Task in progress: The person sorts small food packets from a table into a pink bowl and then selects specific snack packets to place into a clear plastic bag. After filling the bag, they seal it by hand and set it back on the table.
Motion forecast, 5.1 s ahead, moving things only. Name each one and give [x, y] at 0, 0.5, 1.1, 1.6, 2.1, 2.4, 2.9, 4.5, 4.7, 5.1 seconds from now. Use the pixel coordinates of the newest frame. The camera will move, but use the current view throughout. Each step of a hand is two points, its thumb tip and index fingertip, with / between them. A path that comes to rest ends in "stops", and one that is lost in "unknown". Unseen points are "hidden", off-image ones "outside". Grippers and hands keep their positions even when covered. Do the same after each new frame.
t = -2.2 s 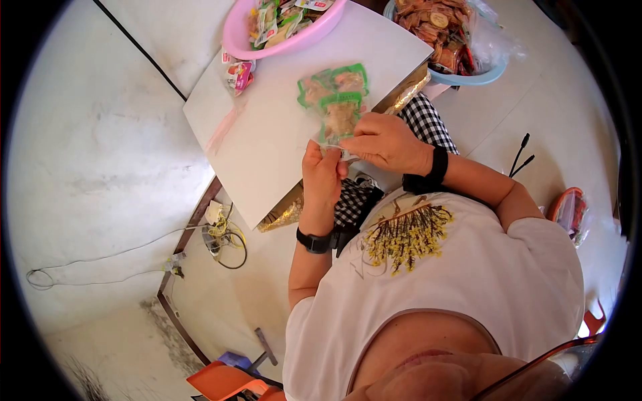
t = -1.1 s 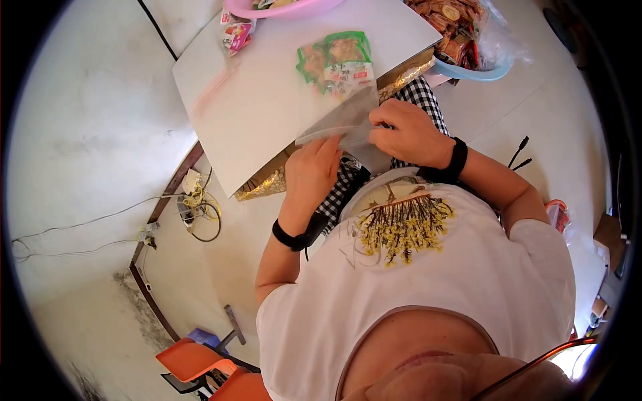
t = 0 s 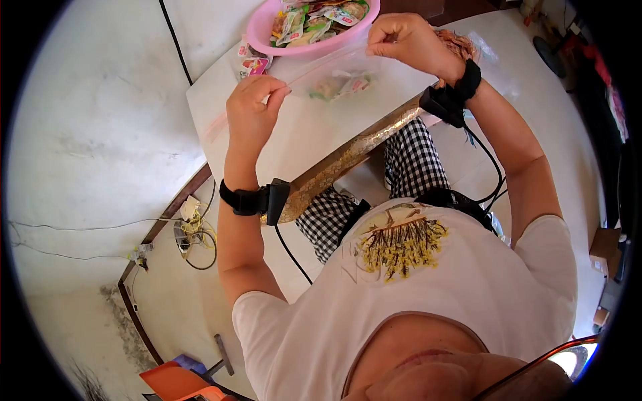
clear zip bag: [333, 76] [315, 78] [297, 100] [304, 97] [298, 101] [292, 103] [287, 105] hidden [543, 172] [521, 245]
green snack packet: [346, 84] [335, 88] [325, 109] [325, 111] [325, 111] [323, 111] [312, 113] hidden [542, 177] hidden
left hand: [284, 87]/[280, 84] [254, 69]/[252, 62] [238, 102]/[241, 105] [283, 70]/[276, 60] [248, 105]/[247, 101] [234, 108]/[235, 109] [223, 100]/[224, 99] unknown
right hand: [373, 51]/[378, 48] [346, 28]/[360, 22] [319, 49]/[317, 55] [304, 45]/[291, 50] [305, 50]/[304, 54] [298, 51]/[296, 57] [313, 51]/[317, 56] unknown

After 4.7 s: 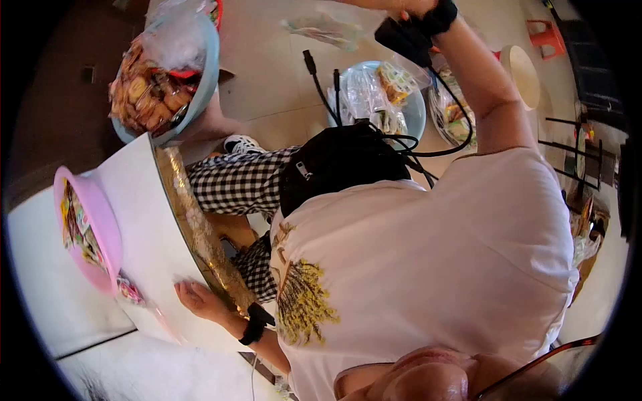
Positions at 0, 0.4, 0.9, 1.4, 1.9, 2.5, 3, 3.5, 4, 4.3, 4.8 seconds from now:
clear zip bag: [316, 28] [408, 78] [409, 103] hidden hidden hidden hidden hidden hidden hidden hidden
yellow snack packet: hidden hidden hidden hidden hidden [95, 303] [91, 247] [120, 310] [172, 302] stops
yellow snack packet: hidden hidden hidden hidden hidden hidden hidden hidden hidden [62, 240] [61, 197]
left hand: [191, 286]/[181, 284] [189, 286]/[181, 283] [189, 284]/[182, 283] [192, 284]/[183, 284] [193, 310]/[179, 317] [189, 308]/[180, 317] [189, 311]/[179, 319] [189, 311]/[179, 324] [193, 306]/[174, 312] stops
right hand: outside [413, 58]/[416, 56] [423, 110]/[423, 109] [419, 55]/[418, 48] [75, 178]/[68, 178] [128, 312]/[125, 307] [86, 240]/[81, 236] [112, 307]/[112, 303] [156, 313]/[149, 306] [66, 234]/[64, 220] [62, 189]/[63, 175]

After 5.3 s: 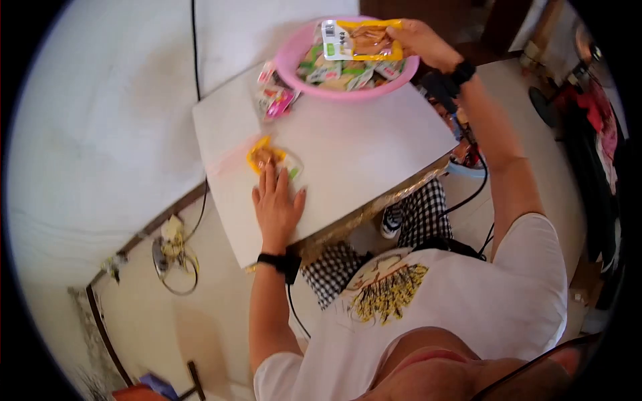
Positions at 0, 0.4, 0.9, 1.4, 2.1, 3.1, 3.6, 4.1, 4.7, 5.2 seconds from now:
yellow snack packet: [361, 40] [315, 146] [299, 153] stops
yellow snack packet: hidden hidden [331, 33] [337, 30] [322, 15] [329, 141] stops
left hand: [301, 191]/[283, 170] [294, 190]/[277, 180] [295, 189]/[278, 183] [294, 190]/[277, 179] stops
right hand: [388, 31]/[381, 33] [306, 119]/[309, 118] [285, 126]/[285, 121] [342, 19]/[344, 17] [327, 5]/[329, 8] [353, 26]/[351, 25] [388, 33]/[382, 30] [375, 28]/[365, 24] [394, 76]/[372, 40] [393, 58]/[385, 46]

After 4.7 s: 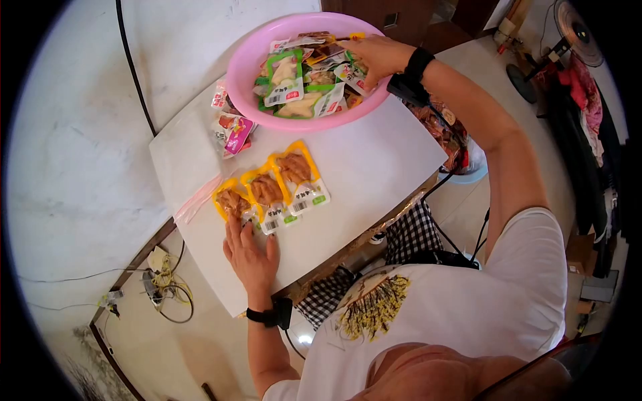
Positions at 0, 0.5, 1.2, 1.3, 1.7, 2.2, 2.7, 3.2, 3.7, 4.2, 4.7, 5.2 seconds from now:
green snack packet: hidden hidden [333, 58] [336, 67] [324, 53] [271, 82] [271, 82] hidden hidden hidden hidden hidden
green packet with pale snack: [313, 103] [313, 103] [313, 103] [313, 103] [313, 103] [312, 104] [292, 34] [277, 76] stops
right hand: [369, 87]/[339, 44] [366, 66]/[355, 50] [345, 41]/[344, 36] [347, 53]/[343, 48] [325, 31]/[331, 24] [334, 93]/[324, 90] [320, 12]/[330, 22] [337, 91]/[323, 95] [363, 73]/[367, 72] [336, 48]/[331, 53] [317, 36]/[313, 45] [360, 45]/[356, 43]

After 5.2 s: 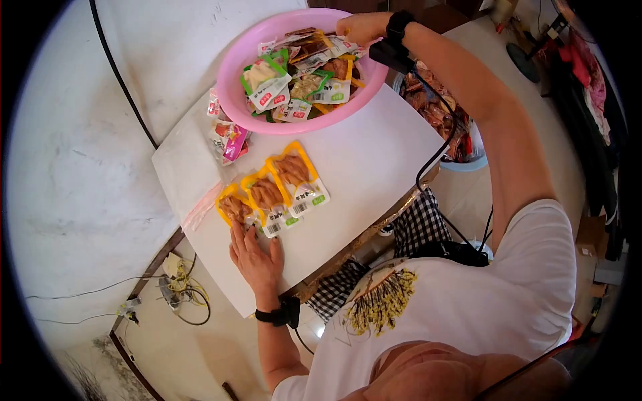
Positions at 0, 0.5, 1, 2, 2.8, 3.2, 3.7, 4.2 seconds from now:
clear packet with dark snack: hidden hidden hidden [337, 46] [209, 101] [204, 135] stops
right hand: [348, 38]/[344, 37] [334, 19]/[327, 16] [336, 50]/[339, 49] [337, 69]/[325, 64] [210, 99]/[203, 89] [265, 204]/[254, 189] [335, 77]/[334, 68] [347, 70]/[337, 53]

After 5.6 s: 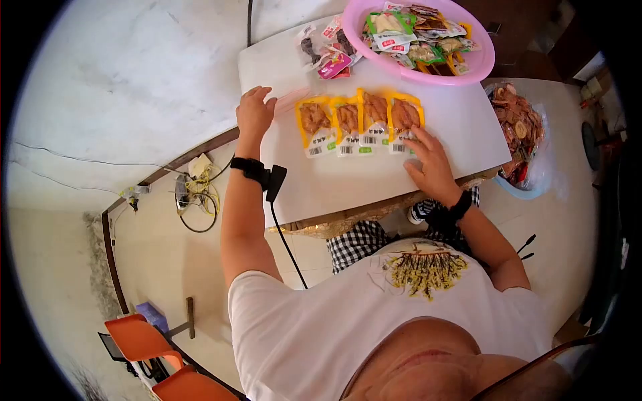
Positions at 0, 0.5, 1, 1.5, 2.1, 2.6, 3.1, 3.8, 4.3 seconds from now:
yellow snack packet: [316, 125] [316, 125] [316, 125] [316, 125] [316, 125] [313, 120] [355, 176] [439, 172] [421, 158]
clear zip bag: [273, 75] [276, 77] [343, 113] [425, 147] [457, 155] [445, 153] [454, 157] [455, 156] [441, 170]
left hand: [273, 99]/[269, 92] [264, 91]/[263, 90] [348, 145]/[343, 145] [432, 190]/[426, 188] [451, 184]/[456, 172] [320, 132]/[302, 132] [343, 182]/[349, 182] [431, 186]/[437, 180] [411, 189]/[406, 162]
right hand: [410, 164]/[409, 141] [411, 164]/[410, 148] [412, 175]/[414, 161] [445, 192]/[444, 190] [476, 186]/[476, 180] [456, 188]/[457, 183] [461, 190]/[463, 187] [452, 208]/[449, 205] [436, 224]/[437, 220]

